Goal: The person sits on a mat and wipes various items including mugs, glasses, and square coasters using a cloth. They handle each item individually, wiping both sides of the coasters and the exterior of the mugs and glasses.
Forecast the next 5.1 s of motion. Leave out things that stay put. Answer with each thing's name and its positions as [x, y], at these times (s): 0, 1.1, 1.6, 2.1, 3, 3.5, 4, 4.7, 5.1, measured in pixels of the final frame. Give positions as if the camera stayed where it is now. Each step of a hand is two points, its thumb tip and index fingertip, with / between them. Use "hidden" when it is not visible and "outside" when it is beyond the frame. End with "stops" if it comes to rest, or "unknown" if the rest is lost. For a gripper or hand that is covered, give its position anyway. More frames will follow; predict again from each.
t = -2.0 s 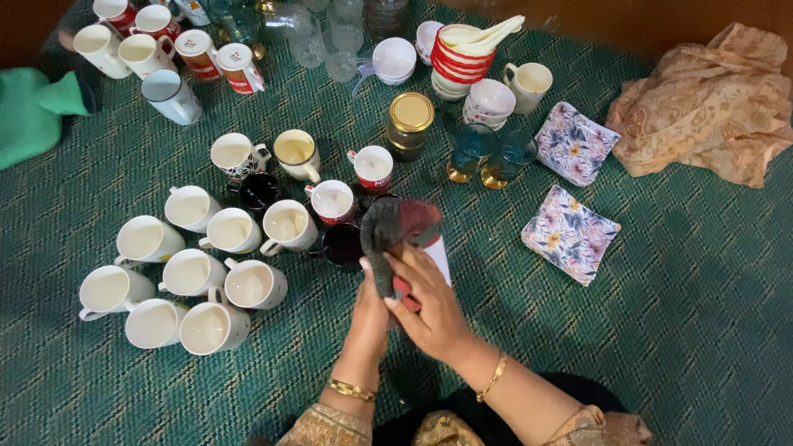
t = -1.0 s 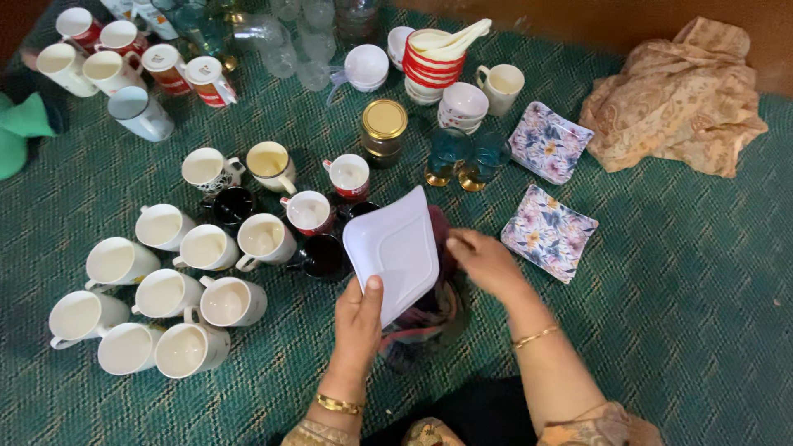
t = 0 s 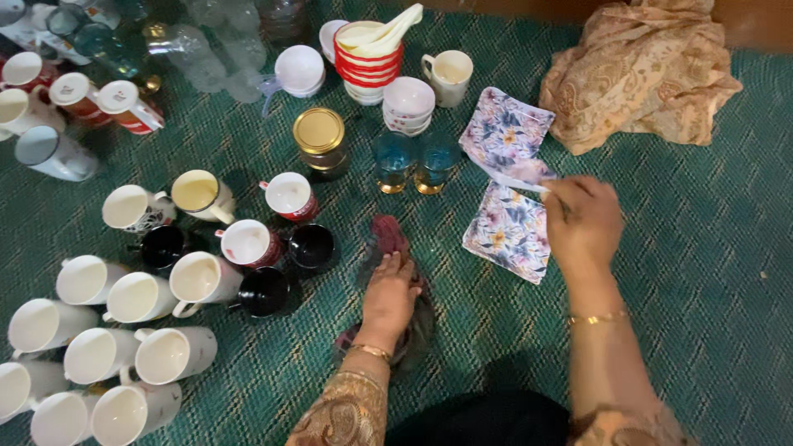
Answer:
dark green and red wiping cloth: [396, 297] [396, 297] [396, 297] [396, 297] [381, 319] [384, 288] [352, 271] [331, 307] [356, 273]
square floral coaster plate: [508, 171] [500, 123] [506, 133] stops
square floral coaster plate: [509, 232] [509, 232] [509, 232] [516, 232] [276, 288] [281, 313] [352, 348] [282, 302] [295, 327]
left hand: [417, 289]/[409, 260] [410, 287]/[402, 261] [410, 289]/[402, 260] [412, 286]/[404, 260] [258, 294]/[258, 267] [249, 317]/[275, 294] [292, 318]/[325, 303] [255, 329]/[283, 307] [300, 319]/[316, 302]
right hand: [549, 195]/[548, 187] [503, 164]/[490, 153] [478, 211]/[479, 210] [472, 255]/[479, 261] [366, 297]/[375, 247] [386, 283]/[403, 249] [314, 340]/[301, 310] [303, 380]/[292, 352] [318, 327]/[318, 290]

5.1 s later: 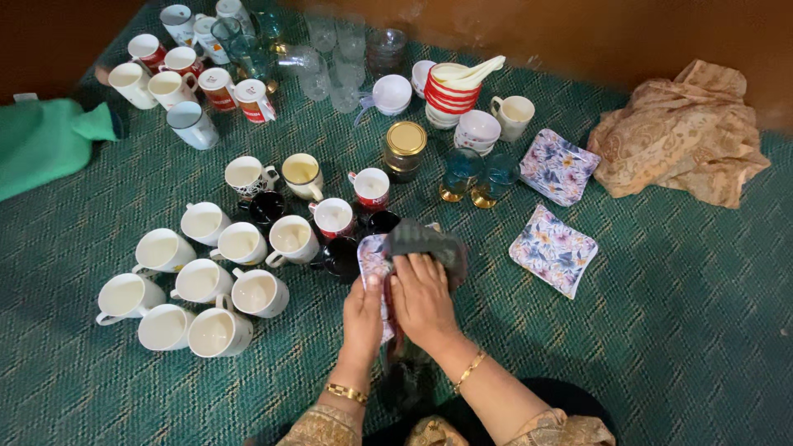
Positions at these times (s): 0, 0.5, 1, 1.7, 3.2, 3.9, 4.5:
dark green and red wiping cloth: [424, 250] [388, 274] [396, 308] [418, 254] [449, 290] [401, 280] [389, 292]
square floral coaster plate: [378, 275] [360, 246] [377, 250] [374, 259] [390, 253] [599, 196] [564, 156]
left hand: [373, 279]/[384, 271] [327, 269]/[347, 260] [309, 259]/[323, 254] [367, 273]/[388, 262] [350, 266]/[366, 251] [464, 268]/[455, 256] [452, 290]/[447, 272]
right hand: [395, 280]/[399, 252] [359, 336]/[358, 309] [411, 279]/[420, 258] [391, 297]/[392, 260] [471, 231]/[445, 231] [606, 214]/[608, 201] [563, 190]/[554, 187]

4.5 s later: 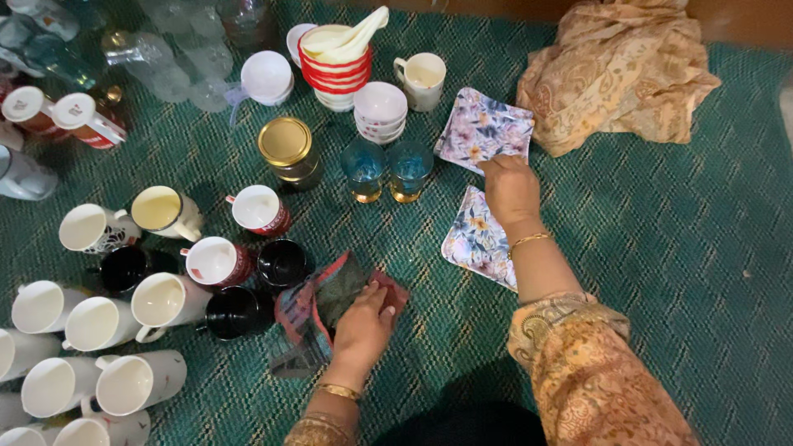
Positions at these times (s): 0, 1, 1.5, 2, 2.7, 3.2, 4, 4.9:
dark green and red wiping cloth: [330, 310] [330, 310] [330, 310] [330, 310] [371, 262] [313, 294] [291, 336] [297, 345]
square floral coaster plate: [478, 238] [478, 238] [468, 260] [223, 322] [219, 356] [318, 386] [276, 330] [238, 335]
left hand: [389, 310]/[381, 288] [383, 309]/[378, 290] [377, 305]/[376, 293] [207, 332]/[210, 298] [156, 383]/[198, 334] [224, 360]/[279, 327] [213, 368]/[262, 339] [189, 371]/[225, 343]
right hand: [490, 171]/[480, 167] [440, 260]/[457, 251] [437, 283]/[445, 282] [306, 362]/[295, 309] [375, 291]/[376, 263] [270, 398]/[243, 359] [263, 426]/[236, 379] outside/[226, 408]

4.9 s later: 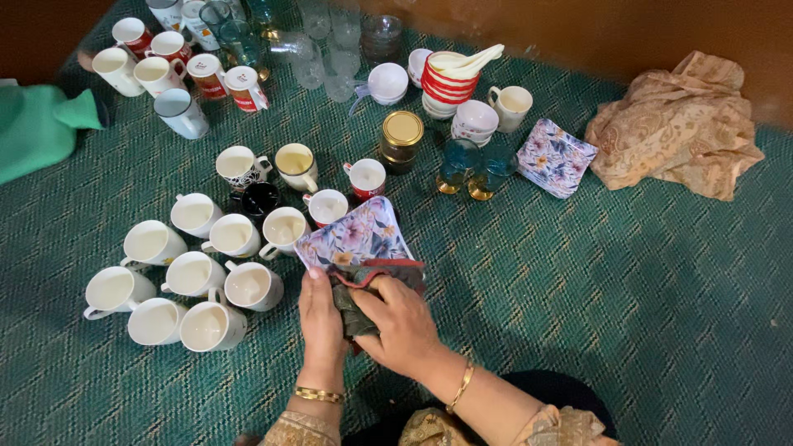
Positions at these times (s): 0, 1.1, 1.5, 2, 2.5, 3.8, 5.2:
dark green and red wiping cloth: [369, 290] [435, 290] [414, 242] [387, 253] [397, 272] [456, 266] [457, 271]
square floral coaster plate: [357, 248] [380, 255] [372, 259] [370, 254] [367, 249] [352, 257] [530, 154]
left hand: [313, 269]/[335, 259] [308, 262]/[333, 251] [349, 270]/[369, 261] [372, 282]/[387, 284] [349, 287]/[370, 279] [322, 271]/[336, 257] [378, 269]/[387, 257]
right hand: [355, 331]/[351, 290] [450, 257]/[444, 224] [405, 278]/[405, 236] [387, 277]/[384, 245] [414, 266]/[423, 232] [461, 248]/[468, 224] [559, 209]/[562, 195]

